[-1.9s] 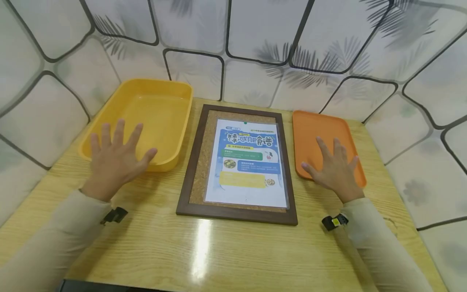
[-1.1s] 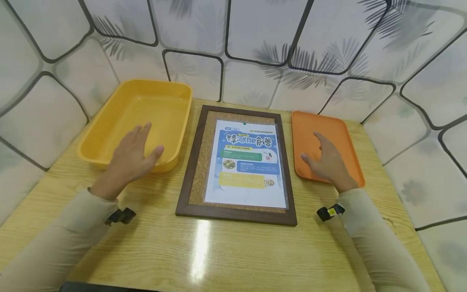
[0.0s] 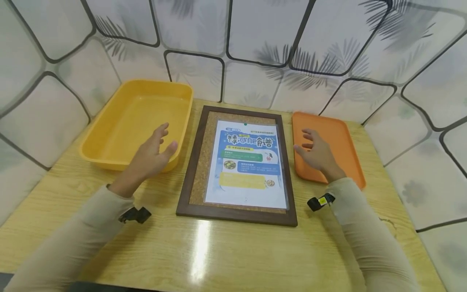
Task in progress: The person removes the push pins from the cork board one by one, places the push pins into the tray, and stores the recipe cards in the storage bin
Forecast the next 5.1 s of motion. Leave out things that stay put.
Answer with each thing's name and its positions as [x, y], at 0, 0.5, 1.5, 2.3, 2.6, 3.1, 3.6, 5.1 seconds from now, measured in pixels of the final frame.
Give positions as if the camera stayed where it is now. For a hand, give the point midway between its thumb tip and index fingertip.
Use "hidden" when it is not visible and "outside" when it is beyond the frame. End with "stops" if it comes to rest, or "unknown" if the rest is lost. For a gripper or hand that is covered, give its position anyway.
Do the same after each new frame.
left hand: [174, 133] [178, 135] [184, 138] [186, 136] [190, 136] [194, 138] [196, 140] [203, 145]
right hand: [297, 137] [293, 138] [284, 132] [278, 127] [275, 125] [270, 125] [266, 124] [257, 120]

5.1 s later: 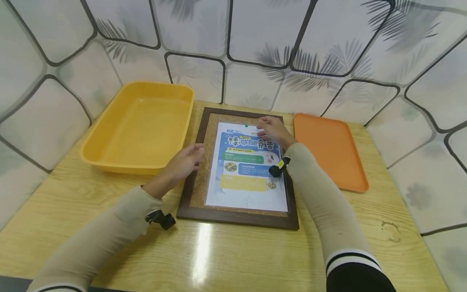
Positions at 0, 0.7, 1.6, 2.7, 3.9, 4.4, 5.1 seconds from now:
left hand: [204, 147] [204, 151] [208, 158] [209, 158] [212, 159] stops
right hand: [258, 122] [254, 120] [248, 124] [250, 129] [247, 126] stops

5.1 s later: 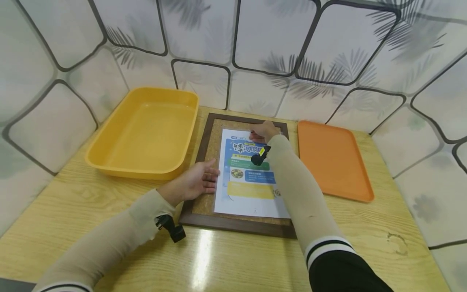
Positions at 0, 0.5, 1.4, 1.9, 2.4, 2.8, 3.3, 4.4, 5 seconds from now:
laminated recipe card: [253, 172] [254, 172] [254, 173] [254, 173] [254, 172] [254, 172] [255, 171] [253, 163] [249, 155]
green push pin: [250, 131] [250, 132] [249, 133] [249, 133] [251, 131] [255, 130] [259, 131] [270, 129] [276, 128]
right hand: [249, 130] [249, 132] [248, 132] [248, 133] [251, 130] [254, 130] [259, 130] [270, 129] [276, 127]

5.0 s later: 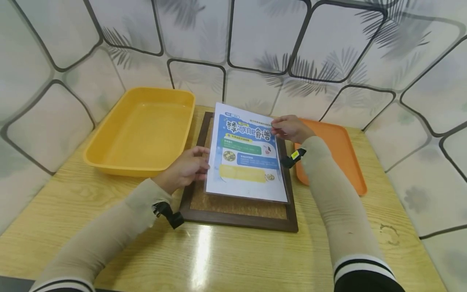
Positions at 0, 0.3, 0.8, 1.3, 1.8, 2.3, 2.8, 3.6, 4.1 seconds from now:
laminated recipe card: [245, 152] [243, 149] [240, 145] [234, 137] [224, 131] [216, 128] [208, 124] [195, 121] [187, 119]
green push pin: [271, 126] [273, 125] [278, 126] [284, 126] [290, 127] [295, 131] [300, 134] [306, 139] [311, 143]
left hand: [210, 159] [209, 157] [206, 152] [198, 144] [188, 139] [180, 137] [171, 134] [157, 130] [149, 128]
right hand: [271, 125] [274, 125] [279, 125] [284, 125] [290, 126] [296, 129] [300, 130] [307, 135] [312, 138]

